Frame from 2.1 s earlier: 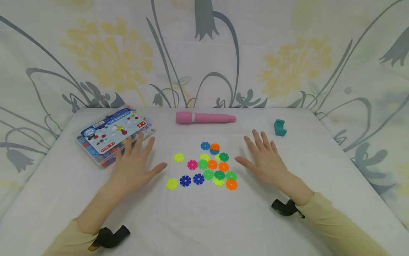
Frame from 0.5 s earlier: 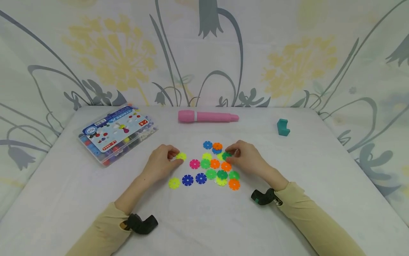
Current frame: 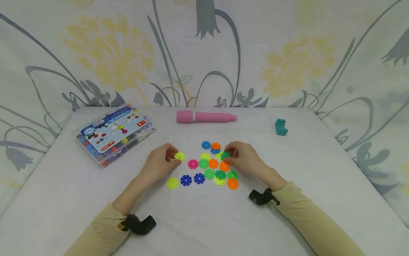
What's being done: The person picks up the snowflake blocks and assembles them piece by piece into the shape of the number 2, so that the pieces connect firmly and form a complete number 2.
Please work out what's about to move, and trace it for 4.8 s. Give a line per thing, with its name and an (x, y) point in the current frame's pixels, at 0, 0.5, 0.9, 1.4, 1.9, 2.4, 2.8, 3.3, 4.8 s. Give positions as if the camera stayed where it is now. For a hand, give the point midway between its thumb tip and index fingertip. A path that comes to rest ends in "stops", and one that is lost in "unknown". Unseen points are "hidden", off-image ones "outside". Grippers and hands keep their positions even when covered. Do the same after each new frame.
yellow snowflake block: (180, 157) (180, 157) (184, 167) (183, 166) (186, 155) (190, 154) (190, 154) (190, 154) (188, 152)
dark green snowflake block: (226, 156) (223, 156) (212, 146) (206, 152) (201, 153) (200, 152) (199, 153) (199, 153) (196, 149)
left hand: (181, 156) (182, 156) (182, 157) (185, 165) (186, 152) (188, 151) stops
right hand: (226, 156) (226, 155) (214, 144) (209, 150) (207, 152) (205, 153) (204, 153) (204, 154) (212, 142)

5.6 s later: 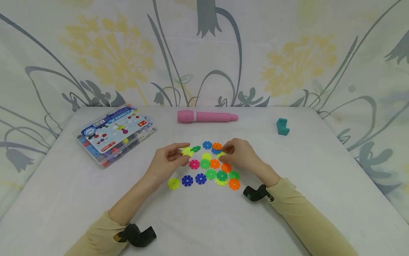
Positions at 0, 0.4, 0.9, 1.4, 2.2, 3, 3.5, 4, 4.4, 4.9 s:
yellow snowflake block: (222, 156) (222, 155) (221, 152) (207, 145) (204, 144) (203, 146) stops
right hand: (222, 154) (222, 155) (222, 150) (210, 140) (207, 143) stops

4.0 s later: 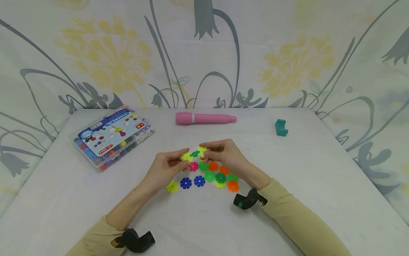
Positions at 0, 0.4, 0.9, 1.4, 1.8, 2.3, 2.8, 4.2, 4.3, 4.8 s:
yellow snowflake block: (187, 156) (186, 154) (190, 160) (187, 167) (185, 167) stops
dark green snowflake block: (195, 154) (194, 150) (195, 153) (192, 157) (189, 157) stops
yellow snowflake block: (202, 151) (201, 148) (199, 149) (196, 154) (192, 154) stops
orange snowflake block: (216, 148) (216, 148) (216, 148) (216, 148) (216, 148) (216, 148) (216, 148) (217, 150) (213, 147) (203, 150)
right hand: (204, 149) (204, 146) (203, 147) (200, 152) (205, 146) (225, 138) (220, 146) (217, 150) (214, 148) (207, 152)

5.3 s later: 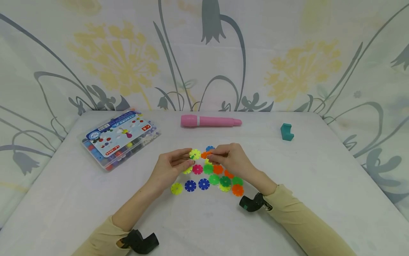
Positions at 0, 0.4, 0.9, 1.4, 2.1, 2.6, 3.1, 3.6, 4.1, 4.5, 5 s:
yellow snowflake block: (187, 169) (188, 170) (188, 171) (187, 172) (187, 172) (189, 174) (190, 174) (193, 178) (189, 174) stops
dark green snowflake block: (192, 158) (193, 159) (194, 160) (194, 161) (194, 162) (194, 163) (195, 164) (195, 169) (191, 164) stops
right hand: (210, 158) (210, 157) (209, 158) (209, 159) (208, 160) (206, 158) (207, 158) (207, 158) (224, 161) (229, 171) (229, 172)

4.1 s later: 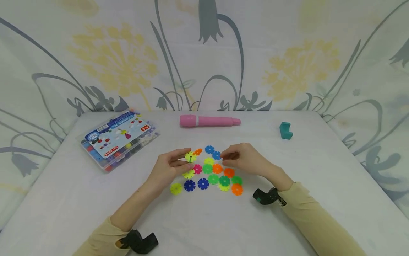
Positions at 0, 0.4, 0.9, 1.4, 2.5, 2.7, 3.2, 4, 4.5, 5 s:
yellow snowflake block: (189, 174) (187, 174) (187, 173) (187, 174) (187, 173) (187, 173) (186, 175) (185, 177) (188, 177) (193, 190)
dark green snowflake block: (190, 164) (189, 164) (189, 164) (189, 164) (189, 163) (189, 163) (189, 165) hidden hidden (193, 180)
yellow snowflake block: (190, 157) (190, 157) (190, 157) (191, 158) (192, 156) (192, 157) (193, 158) (192, 161) (193, 160) (194, 173)
orange snowflake block: (198, 151) (197, 152) (197, 152) (198, 152) (199, 152) (200, 153) (200, 155) (200, 159) (200, 157) (199, 165)
orange snowflake block: (229, 173) (229, 173) (228, 171) (222, 153) (209, 150) (209, 151) (208, 154) (207, 157) (207, 154) (203, 161)
right hand: (223, 161) (228, 171) (229, 172) (222, 153) (211, 149) (211, 149) (210, 151) (209, 154) (209, 151) (205, 157)

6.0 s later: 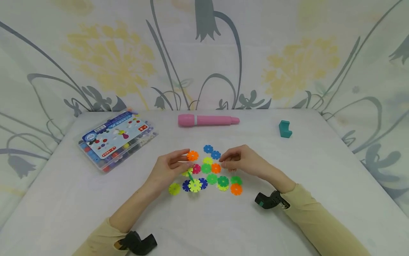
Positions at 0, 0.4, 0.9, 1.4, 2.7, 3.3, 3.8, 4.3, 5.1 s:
dark green snowflake block: (223, 181) (223, 181) (223, 182) (214, 162) (203, 160) (202, 162) (202, 161) (199, 160) (198, 158)
right hand: (223, 164) (223, 175) (224, 182) (215, 160) (205, 165) (206, 168) (203, 167) (208, 162) (224, 184)

